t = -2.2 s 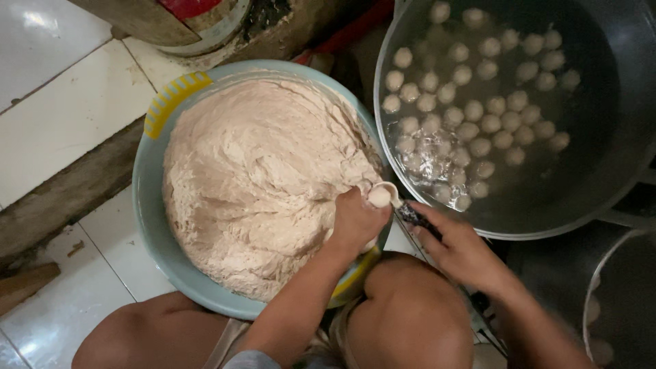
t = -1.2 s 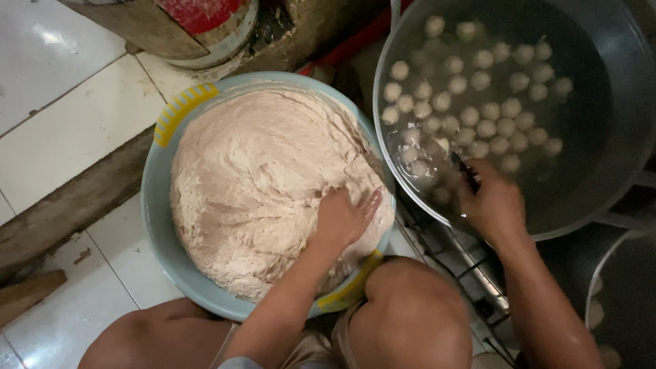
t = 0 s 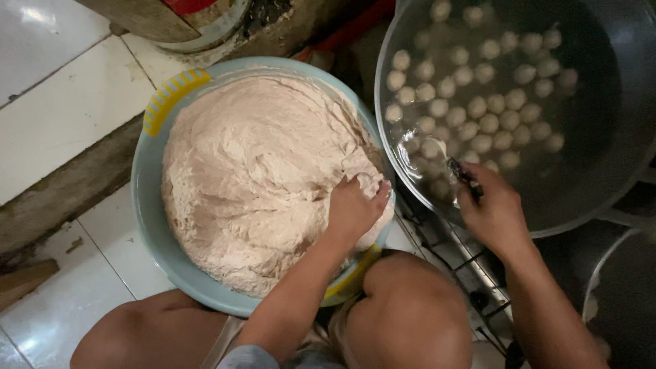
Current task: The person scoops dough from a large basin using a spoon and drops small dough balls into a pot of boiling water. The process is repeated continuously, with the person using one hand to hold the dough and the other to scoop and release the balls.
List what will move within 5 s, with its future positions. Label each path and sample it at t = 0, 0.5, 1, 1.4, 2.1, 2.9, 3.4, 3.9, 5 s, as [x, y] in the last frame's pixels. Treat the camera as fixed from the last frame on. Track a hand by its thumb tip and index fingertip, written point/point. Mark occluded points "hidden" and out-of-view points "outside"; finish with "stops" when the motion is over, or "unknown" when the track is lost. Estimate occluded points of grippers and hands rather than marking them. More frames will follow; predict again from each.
white spoon with dark handle: [453, 165] [398, 206] [429, 160] [408, 197] [435, 172] [434, 180] [407, 197] [463, 157] [413, 198]
left hand: [387, 184]/[374, 181] [380, 194]/[367, 188] [376, 176]/[365, 185] [387, 188]/[370, 182] [390, 187]/[376, 180] [395, 193]/[365, 189] [396, 195]/[383, 190] [310, 144]/[271, 146] [388, 187]/[377, 183]
right hand: [458, 185]/[464, 163] [411, 226]/[401, 207] [439, 182]/[443, 156] [422, 219]/[419, 197] [444, 191]/[444, 163] [444, 204]/[442, 175] [422, 220]/[417, 190] [458, 180]/[465, 149] [427, 216]/[428, 195]

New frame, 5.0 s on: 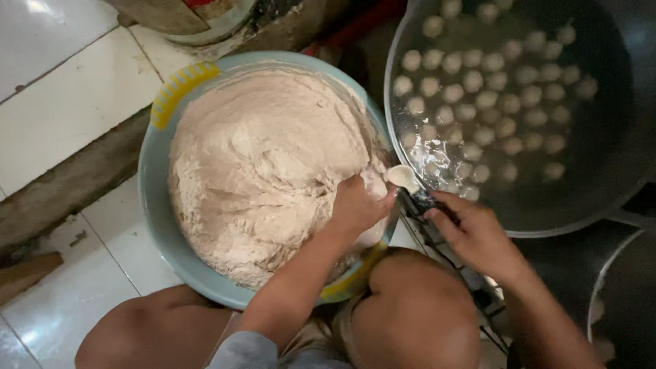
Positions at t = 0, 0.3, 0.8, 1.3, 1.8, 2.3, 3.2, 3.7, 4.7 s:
white spoon with dark handle: [419, 196] [404, 206] [460, 158] [404, 206] [445, 156] [405, 201] [457, 148] [401, 201] [400, 204]
right hand: [433, 214]/[434, 193] [420, 224]/[414, 199] [461, 179]/[464, 154] [417, 227]/[412, 199] [455, 183]/[455, 149] [416, 222]/[414, 197] [461, 174]/[470, 153] [417, 222]/[413, 201] [415, 223]/[407, 197]

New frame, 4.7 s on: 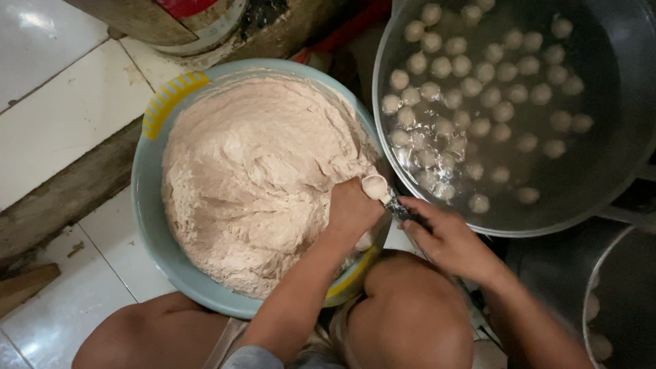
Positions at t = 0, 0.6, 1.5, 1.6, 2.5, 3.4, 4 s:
white spoon with dark handle: [394, 206] [443, 153] [396, 203] [407, 192] [395, 208] [457, 147] [399, 205]
left hand: [382, 190]/[372, 187] [379, 182]/[362, 194] [378, 193]/[361, 185] [380, 195]/[358, 189] [381, 200]/[367, 191] [372, 198]/[360, 192] [383, 190]/[372, 187]
right hand: [409, 225]/[401, 199] [448, 176]/[450, 149] [416, 220]/[407, 203] [426, 210]/[417, 191] [410, 227]/[400, 205] [461, 170]/[470, 152] [416, 225]/[408, 203]

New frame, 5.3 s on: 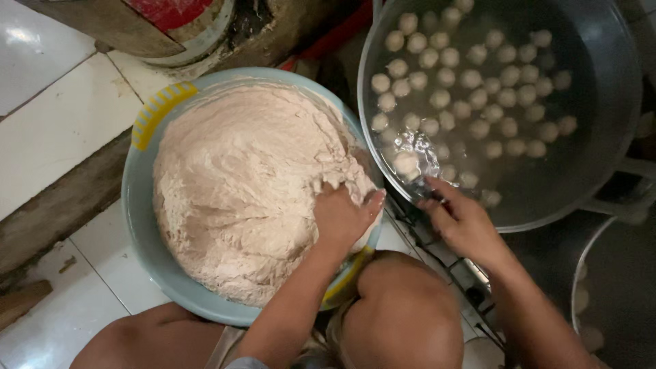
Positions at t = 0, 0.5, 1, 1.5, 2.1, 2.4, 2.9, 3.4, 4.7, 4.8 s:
white spoon with dark handle: [420, 184] [402, 200] [404, 196] [453, 152] [395, 211] [428, 184] [399, 205] [436, 182] [442, 159] [452, 158]
left hand: [381, 194]/[350, 198] [380, 193]/[369, 189] [374, 199]/[354, 192] [379, 185]/[361, 193] [382, 197]/[367, 195] [383, 196]/[349, 192] [385, 198]/[370, 192] [390, 201]/[352, 195] [378, 202]/[344, 203] [380, 197]/[359, 197]
right hand: [429, 205]/[424, 180] [418, 221]/[414, 194] [422, 216]/[412, 194] [456, 178]/[463, 153] [411, 230]/[403, 210] [440, 207]/[437, 180] [414, 227]/[408, 197] [443, 205]/[445, 176] [453, 183]/[459, 160] [458, 182]/[467, 160]

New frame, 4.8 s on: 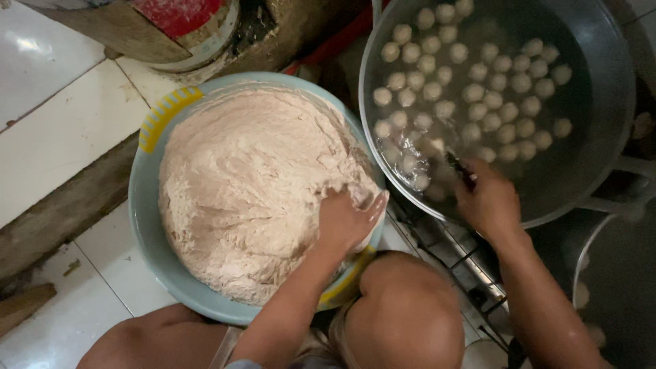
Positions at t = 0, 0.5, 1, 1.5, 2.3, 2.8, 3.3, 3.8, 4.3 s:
white spoon with dark handle: [452, 160] [400, 206] [434, 184] [401, 208] [441, 161] [404, 201] [403, 196] [417, 189] [395, 207]
left hand: [381, 198]/[361, 199] [382, 197]/[374, 190] [389, 204]/[355, 207] [383, 198]/[372, 194] [383, 202]/[352, 191] [381, 192]/[369, 190] [380, 196]/[356, 194] [381, 193]/[373, 200] [377, 204]/[361, 195]
right hand: [458, 183]/[466, 161] [414, 225]/[408, 204] [441, 206]/[440, 183] [411, 225]/[407, 201] [449, 184]/[455, 163] [420, 218]/[416, 202] [419, 214]/[413, 198] [432, 202]/[431, 184] [414, 224]/[403, 201]

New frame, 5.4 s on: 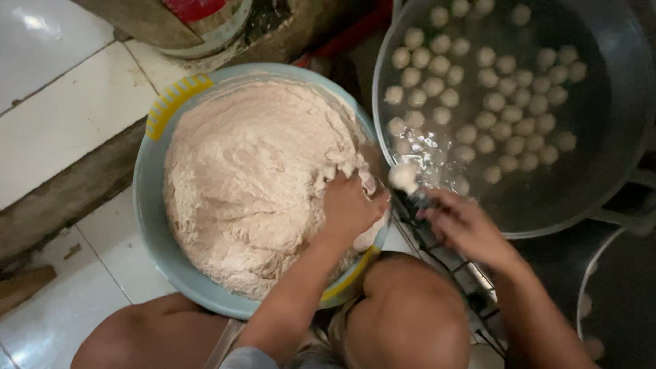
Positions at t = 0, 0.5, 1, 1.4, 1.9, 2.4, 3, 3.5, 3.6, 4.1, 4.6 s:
white spoon with dark handle: [418, 196] [476, 157] [402, 214] [456, 180] [406, 211] [462, 177] [464, 182] [505, 205] [494, 203] [464, 178] [475, 175]
pale pink dough: [273, 190] [273, 188] [269, 188] [271, 189] [275, 187] [278, 188] [284, 180] [289, 184] [287, 186] [279, 192] [276, 187]
left hand: [383, 196]/[362, 190] [385, 190]/[373, 189] [386, 202]/[375, 197] [395, 198]/[372, 195] [395, 199]/[383, 200] [398, 199]/[375, 192] [365, 204]/[348, 212] [307, 183]/[300, 196] [260, 165]/[260, 182] [194, 93]/[180, 111] [376, 167]/[361, 176]
right hand: [432, 215]/[425, 191] [470, 180]/[479, 158] [418, 232]/[407, 211] [462, 202]/[465, 172] [420, 230]/[411, 208] [464, 196]/[469, 171] [465, 203]/[470, 176] [497, 231]/[510, 209] [489, 228]/[502, 206] [472, 200]/[481, 181] [478, 200]/[487, 178]

